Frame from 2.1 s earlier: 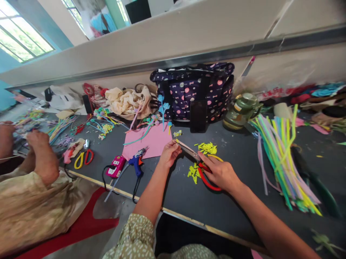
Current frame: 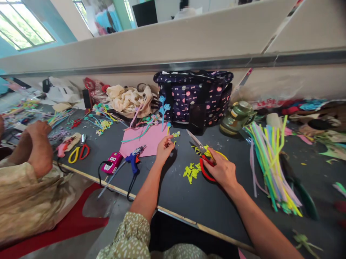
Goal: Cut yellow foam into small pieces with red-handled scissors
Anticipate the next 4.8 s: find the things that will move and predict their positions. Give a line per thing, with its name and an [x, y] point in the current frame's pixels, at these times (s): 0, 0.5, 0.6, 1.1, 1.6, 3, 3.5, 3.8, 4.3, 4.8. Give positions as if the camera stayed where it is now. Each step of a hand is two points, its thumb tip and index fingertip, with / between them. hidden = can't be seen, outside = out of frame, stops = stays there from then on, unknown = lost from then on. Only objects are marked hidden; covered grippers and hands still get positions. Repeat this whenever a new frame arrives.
scissors with red and yellow handles: [204, 153] [208, 151] [208, 151] [211, 150] [223, 149] [219, 148] [220, 152] [215, 154] [208, 159] [204, 158]
right hand: [205, 159]/[208, 148] [207, 158]/[210, 148] [208, 157]/[211, 147] [210, 157]/[214, 146] [220, 151]/[222, 144] [213, 155]/[215, 156] [214, 156]/[215, 156] unknown

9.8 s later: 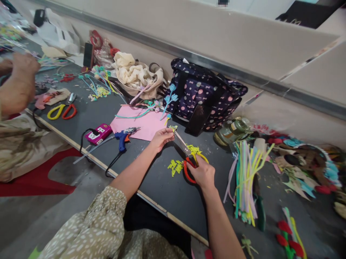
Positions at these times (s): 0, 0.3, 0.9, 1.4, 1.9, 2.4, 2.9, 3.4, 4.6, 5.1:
left hand: [174, 134]/[172, 132] [174, 135]/[173, 132] [175, 135]/[174, 132] [175, 135]/[173, 133] [175, 135]/[173, 133] [174, 134]/[173, 132] [173, 133]/[172, 131] [176, 140]/[179, 132] [173, 133]/[171, 131] [173, 132]/[172, 130]
right hand: [188, 162]/[194, 161] [187, 162]/[194, 161] [187, 161]/[193, 159] [186, 161]/[192, 160] [186, 161]/[193, 160] [188, 160]/[195, 156] stops

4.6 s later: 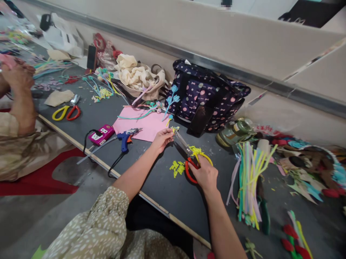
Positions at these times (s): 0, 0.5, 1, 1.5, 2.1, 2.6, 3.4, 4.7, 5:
right hand: [190, 162]/[196, 156] [190, 162]/[197, 155] [190, 162]/[196, 155] [189, 162]/[196, 155] [189, 163]/[195, 157] [188, 163]/[193, 162] [188, 163]/[194, 165] [190, 162]/[197, 155] [190, 162]/[196, 156]

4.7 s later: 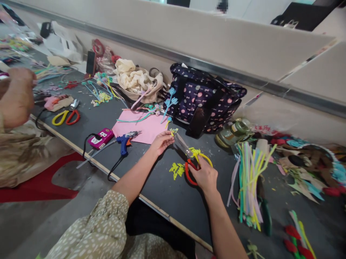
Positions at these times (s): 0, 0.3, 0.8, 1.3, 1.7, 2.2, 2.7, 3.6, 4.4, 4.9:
scissors with red and yellow handles: [191, 156] [190, 156] [191, 156] [190, 157] [189, 157] [189, 158] [192, 155] [196, 156] [197, 155] [203, 153]
blue pipe-cleaner flower: [169, 103] [169, 103] [169, 103] [169, 103] [169, 103] [169, 103] [169, 103] [169, 103] [170, 113] [170, 116]
left hand: [172, 137]/[171, 133] [172, 137]/[171, 133] [173, 136]/[171, 133] [174, 137]/[172, 135] [175, 138]/[173, 136] [175, 138]/[172, 136] [174, 138]/[172, 134] [173, 138]/[172, 130] [172, 130]/[168, 125] [188, 147]/[188, 140]
right hand: [189, 164]/[196, 157] [189, 164]/[195, 157] [189, 164]/[194, 159] [187, 165]/[193, 161] [187, 164]/[193, 164] [187, 164]/[193, 165] [189, 162]/[196, 161] [193, 160]/[200, 158] [195, 159]/[201, 157] [201, 157]/[204, 156]

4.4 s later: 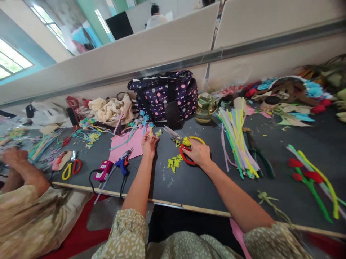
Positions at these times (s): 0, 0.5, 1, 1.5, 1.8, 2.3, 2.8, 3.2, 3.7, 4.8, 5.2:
blue pipe-cleaner flower: [145, 123] [146, 125] [144, 126] [145, 131] stops
small yellow foam piece: hidden hidden hidden hidden hidden hidden hidden [175, 144] [159, 137] stops
left hand: [154, 135]/[150, 133] [174, 142]/[172, 136] [145, 137]/[144, 136] [144, 143]/[143, 142] [167, 149]/[167, 149] [181, 154]/[181, 154] [183, 159]/[183, 157] [175, 145]/[176, 146] [159, 138]/[159, 137] stops
right hand: [183, 148]/[188, 144] [187, 144]/[191, 141] [186, 145]/[192, 146] [186, 145]/[191, 145] [186, 145]/[191, 143] [186, 144]/[192, 145] [185, 145]/[192, 146] [186, 145]/[192, 146] [181, 153]/[185, 146] [179, 155]/[186, 153] [179, 154]/[186, 153]

